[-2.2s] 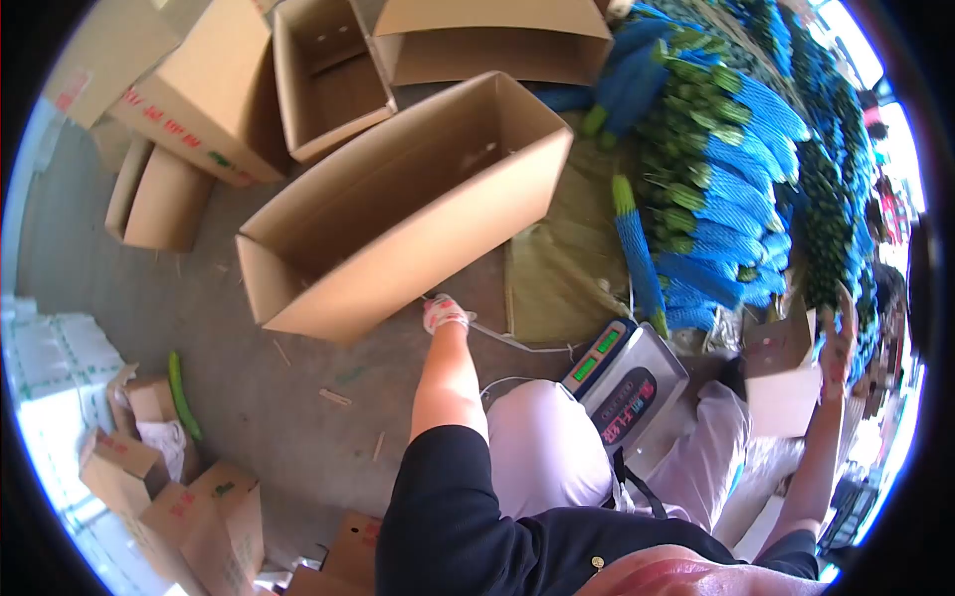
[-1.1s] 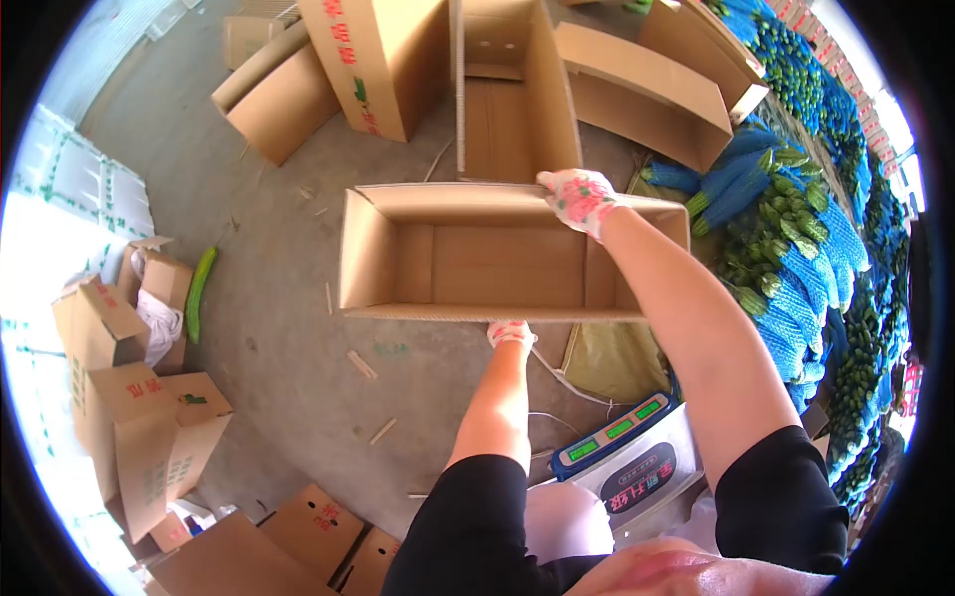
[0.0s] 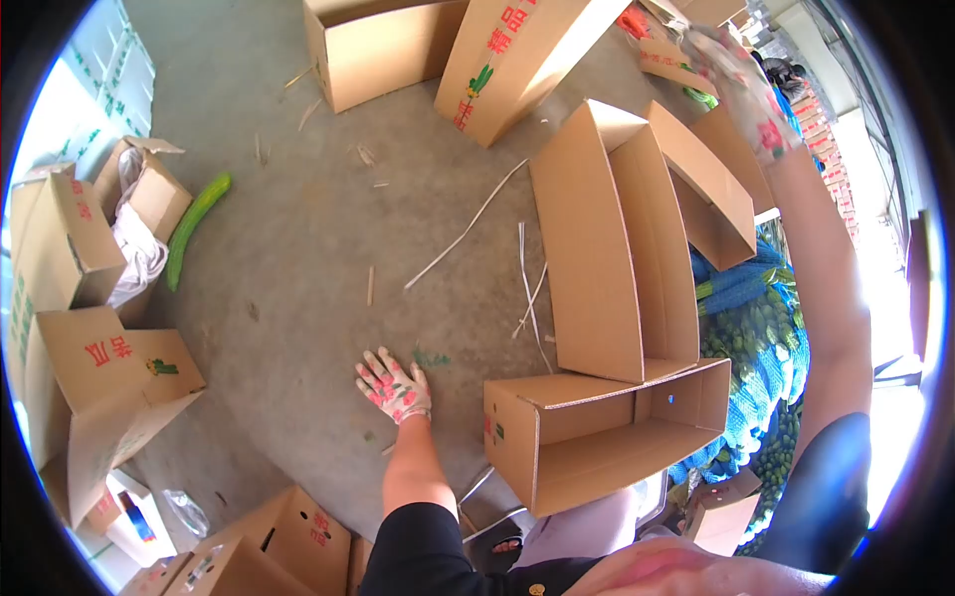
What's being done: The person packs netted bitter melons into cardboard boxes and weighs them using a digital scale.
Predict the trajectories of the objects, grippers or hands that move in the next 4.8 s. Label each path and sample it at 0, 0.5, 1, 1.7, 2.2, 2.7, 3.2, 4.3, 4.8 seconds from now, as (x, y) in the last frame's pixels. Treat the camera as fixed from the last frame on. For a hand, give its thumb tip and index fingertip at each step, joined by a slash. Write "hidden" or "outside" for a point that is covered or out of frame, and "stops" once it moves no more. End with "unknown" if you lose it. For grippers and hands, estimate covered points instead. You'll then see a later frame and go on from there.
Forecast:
cardboard box with red lettering: (522, 60) (503, 45) (519, 59) (556, 289) stops
long open cardboard box: hidden outside (706, 1) (871, 307) (778, 468) (682, 528) (675, 514) stops
bitter melon in blue net: hidden hidden hidden hidden hidden hidden hidden (671, 446) (645, 480)
left hand: (413, 367)/(379, 351) (413, 366)/(380, 351) (413, 367)/(380, 351) (413, 376)/(390, 363) (568, 478)/(535, 457) outside/(625, 586) (686, 582)/(700, 555) outside/(680, 587) outside
right hand: (707, 30)/(679, 27) outside (608, 6)/outside unknown

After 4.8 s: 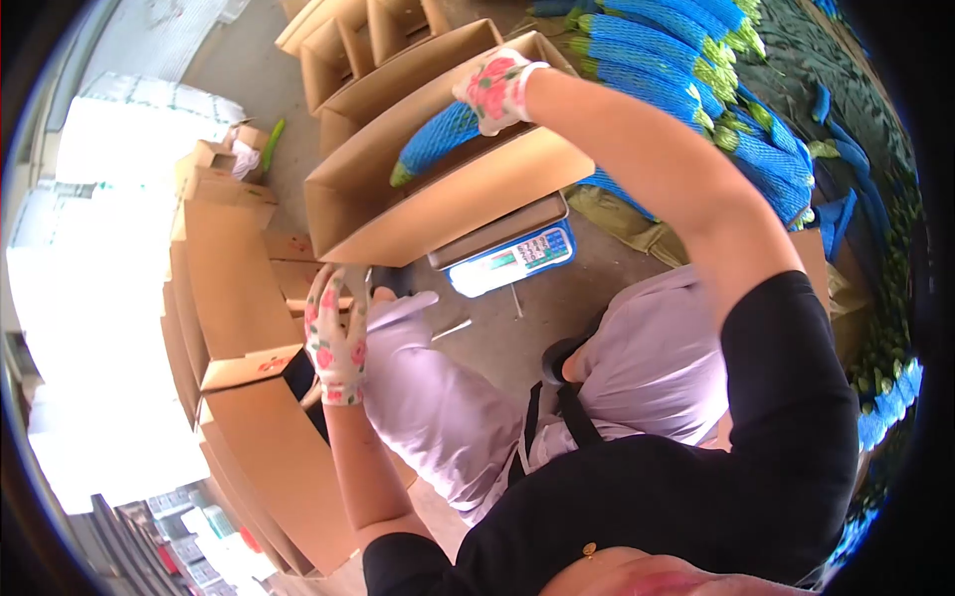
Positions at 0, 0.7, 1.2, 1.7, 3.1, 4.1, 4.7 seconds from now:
bitter melon in blue net: (440, 137) (447, 177) (451, 204) (451, 204) (451, 204) hidden hidden
bunch of netted bitter melons: hidden hidden (646, 86) (640, 83) (471, 132) (516, 160) (516, 160)
bitter melon in blue net: hidden hidden hidden hidden hidden (492, 117) (427, 112)
left hand: (358, 305)/(340, 273) (309, 347)/(309, 332) (630, 151)/(637, 150) (618, 86)/(632, 106) (447, 116)/(480, 100) (378, 169)/(382, 157) (349, 97)/(385, 95)
right hand: (494, 126)/(488, 102) (683, 148)/(684, 153) (689, 82)/(703, 60) (658, 69)/(676, 62) (457, 79)/(440, 86) (532, 95)/(513, 75) (498, 103)/(435, 59)

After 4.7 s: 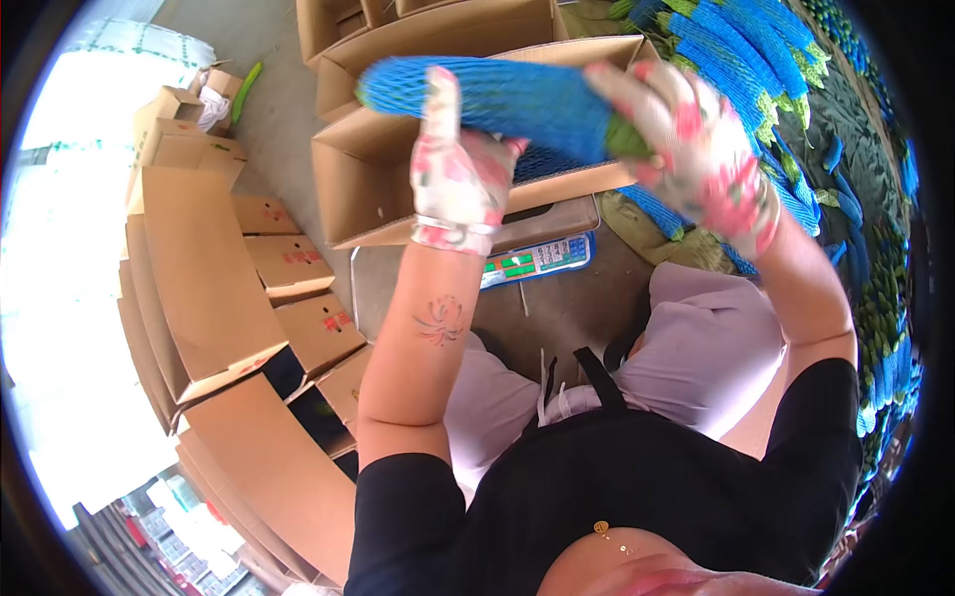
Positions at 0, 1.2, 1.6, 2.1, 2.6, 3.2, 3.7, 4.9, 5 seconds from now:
bitter melon in blue net: (500, 101) (476, 142) (480, 133) stops
bitter melon in blue net: hidden (662, 210) (752, 203) (530, 123) (443, 193) stops
bitter melon in blue net: hidden hidden hidden hidden (697, 151) (677, 159) (802, 129) (530, 92) (560, 72)
left hand: (437, 72)/(473, 75) (453, 175)/(448, 128) (423, 164)/(440, 125) (375, 173)/(368, 148) (370, 224)/(364, 197) (421, 217)/(421, 184) (376, 243)/(369, 214) (399, 223)/(373, 192) (452, 204)/(397, 157)
right hand: (640, 148)/(603, 73) (678, 222)/(687, 214) (787, 261)/(790, 252) (613, 127)/(614, 92) (701, 172)/(716, 155) (697, 194)/(717, 145) (835, 200)/(854, 152) (599, 92)/(583, 45) (650, 107)/(634, 46)

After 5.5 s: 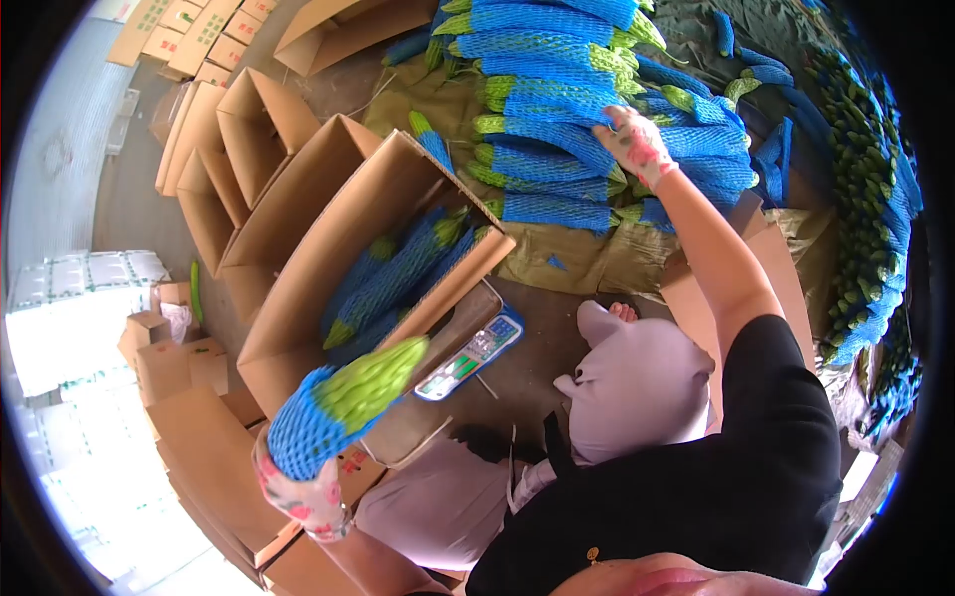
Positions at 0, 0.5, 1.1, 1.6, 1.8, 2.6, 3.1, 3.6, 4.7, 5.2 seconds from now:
bitter melon in blue net: (336, 405) (280, 438) (233, 481) (196, 459) (221, 467) (445, 343) (542, 198) (539, 236) stops
bitter melon in blue net: (552, 104) (547, 105) (527, 120) (322, 310) (337, 334) (387, 296) (387, 296) (389, 278) (299, 277) (298, 412)
left hand: (326, 438)/(268, 430) (295, 451)/(247, 452) (279, 472)/(247, 478) (267, 476)/(233, 485) (272, 485)/(241, 490) (355, 445)/(310, 412) (358, 342)/(356, 329) (379, 314)/(364, 279) (292, 344)/(256, 321) (340, 467)/(305, 425)
right hand: (597, 126)/(608, 113) (593, 128)/(599, 102) (565, 135)/(564, 107) (351, 328)/(315, 289) (353, 349)/(331, 314) (359, 418)/(352, 373) (572, 244)/(564, 201) (572, 230)/(571, 209) (712, 373)/(712, 365) (747, 339)/(740, 322)

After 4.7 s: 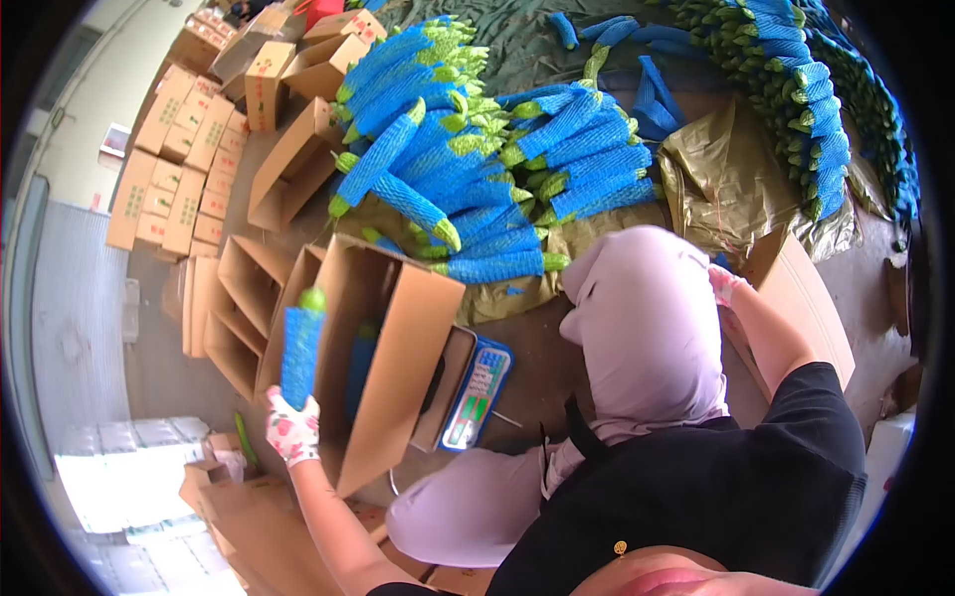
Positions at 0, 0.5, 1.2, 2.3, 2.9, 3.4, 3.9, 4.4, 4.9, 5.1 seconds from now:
bitter melon in blue net: (301, 350) (299, 407) (558, 238) hidden (534, 240) (534, 240) hidden hidden hidden hidden
bitter melon in blue net: (563, 30) (563, 30) (563, 30) (563, 30) (563, 30) (565, 40) (575, 38) (342, 211) (356, 387) (356, 387)
left hand: (308, 400)/(279, 389) (336, 448)/(308, 422) (538, 267)/(521, 243) (419, 60)/(389, 61) (284, 171)/(266, 162) (212, 393)/(203, 406) (310, 522)/(303, 545) (338, 446)/(317, 438) (354, 505)/(331, 494) (327, 504)/(304, 508)
right hand: (690, 295)/(690, 290) (667, 234)/(655, 227) (568, 134)/(565, 145) (555, 52)/(560, 42) (565, 53)/(571, 51) (561, 66)/(565, 59) (593, 36)/(592, 33) (386, 120)/(375, 134) (341, 305)/(333, 303) (342, 255)/(339, 254)

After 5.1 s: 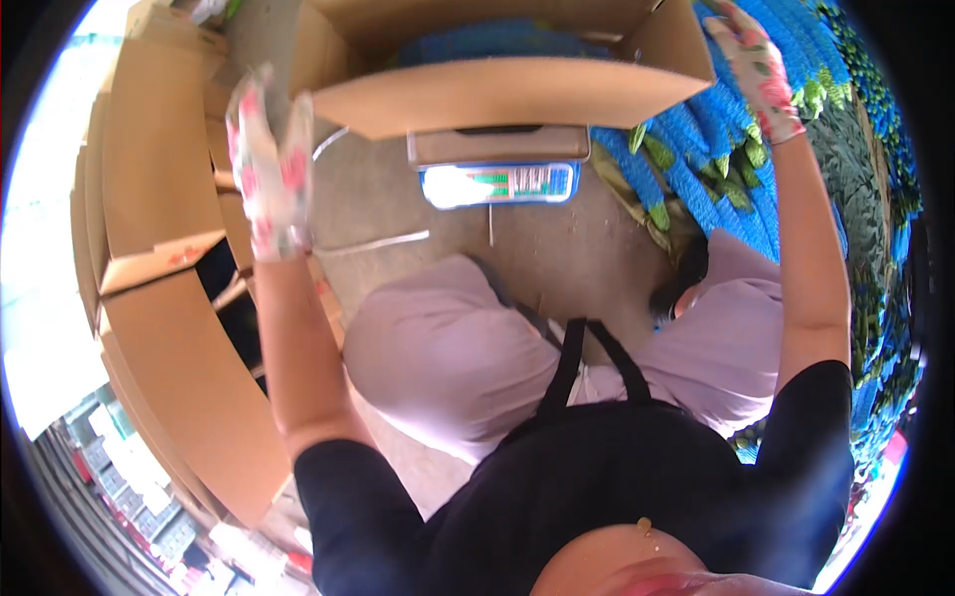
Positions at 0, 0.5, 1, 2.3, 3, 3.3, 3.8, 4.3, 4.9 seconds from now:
long open cardboard box: (500, 63) (493, 68) (408, 145) (232, 397) (219, 376) (219, 376) hidden hidden hidden
empty blue foam net sleeve: hidden hidden hidden hidden hidden hidden (845, 315) (827, 283) (851, 331)
left hand: (302, 98)/(263, 74) (322, 66)/(295, 87) (285, 308)/(288, 311) (312, 446)/(303, 448) (397, 299)/(397, 283) (444, 239)/(427, 212) (460, 159)/(442, 136) (822, 256)/(828, 252) (799, 277)/(797, 256)
right hand: (721, 18)/(708, 8) (686, 56)/(709, 78) (617, 4)/(631, 9) (225, 424)/(208, 345) (834, 295)/(832, 247) (810, 369)/(807, 351) (793, 356)/(784, 354) (807, 289)/(810, 297) (826, 316)/(832, 311)

